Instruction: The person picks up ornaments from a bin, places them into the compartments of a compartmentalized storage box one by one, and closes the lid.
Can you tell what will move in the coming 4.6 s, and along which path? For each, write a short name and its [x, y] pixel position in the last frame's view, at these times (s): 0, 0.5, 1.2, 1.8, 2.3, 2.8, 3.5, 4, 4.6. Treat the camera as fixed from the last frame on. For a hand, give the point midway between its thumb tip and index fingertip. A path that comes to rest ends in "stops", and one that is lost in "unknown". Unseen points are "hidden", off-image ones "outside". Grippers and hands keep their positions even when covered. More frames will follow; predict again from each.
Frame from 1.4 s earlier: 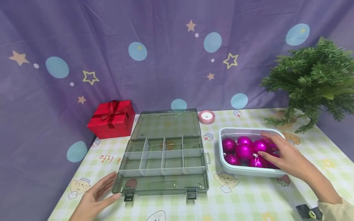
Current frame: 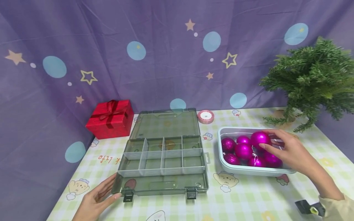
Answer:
smooth magenta ball ornament: [260, 140] [254, 138] [229, 141] [208, 140] [196, 135] [194, 138] [193, 145] stops
right hand: [257, 140] [252, 138] [226, 140] [205, 139] [192, 134] [190, 135] [200, 136] [222, 135] [240, 140]

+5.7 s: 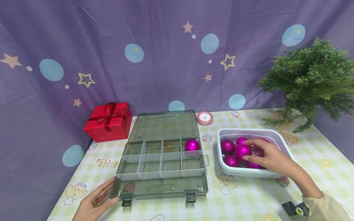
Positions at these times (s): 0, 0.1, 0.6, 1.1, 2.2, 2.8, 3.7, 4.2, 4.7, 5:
smooth magenta ball ornament: [243, 153] [243, 153] [243, 150] [239, 143] [204, 133] [187, 133] [171, 139] [172, 148] stops
right hand: [239, 151] [238, 151] [237, 150] [234, 142] [200, 132] [184, 133] [166, 138] [168, 138] [182, 136] [198, 135]

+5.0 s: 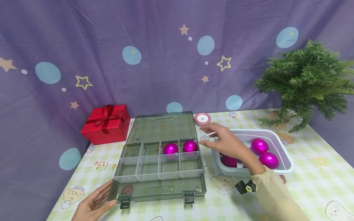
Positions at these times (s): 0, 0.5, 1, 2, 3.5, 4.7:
smooth magenta ball ornament: [241, 152] [241, 152] [241, 152] [241, 152] [230, 138] [190, 135]
right hand: [195, 136] [224, 134] [234, 142] [234, 150] [224, 137] [185, 134]

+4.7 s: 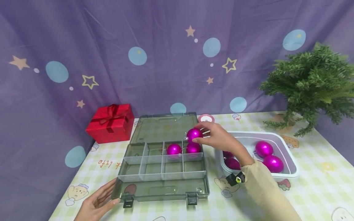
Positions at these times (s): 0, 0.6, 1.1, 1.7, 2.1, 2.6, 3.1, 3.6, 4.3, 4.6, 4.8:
smooth magenta ball ornament: [194, 136] [178, 136] [166, 138] [157, 141] [154, 151] stops
right hand: [189, 134] [172, 135] [160, 136] [151, 139] [153, 139] [167, 133] [197, 128] [218, 133] [227, 144] [226, 147] [225, 147]

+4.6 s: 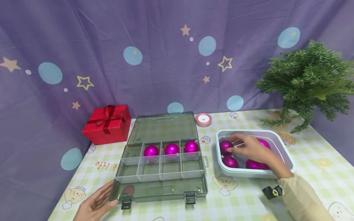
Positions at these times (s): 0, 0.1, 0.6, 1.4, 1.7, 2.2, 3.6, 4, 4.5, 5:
glittery magenta ball ornament: [226, 148] [226, 148] [226, 147] [232, 139] [228, 134] [212, 131] [170, 134] [161, 136] [149, 139] [138, 141]
right hand: [224, 145] [223, 146] [221, 147] [228, 139] [225, 134] [209, 130] [166, 134] [157, 135] [144, 137] [133, 140]

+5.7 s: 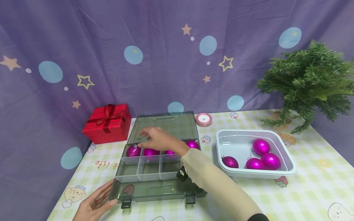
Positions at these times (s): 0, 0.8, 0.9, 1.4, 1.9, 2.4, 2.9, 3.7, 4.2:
glittery magenta ball ornament: [230, 162] [230, 162] [230, 162] [230, 162] [230, 162] [230, 162] [230, 162] [230, 161] [234, 156]
right hand: [134, 141] [173, 130] [180, 129] [208, 132] [222, 140] [226, 152] [226, 158] [224, 161] [230, 153]

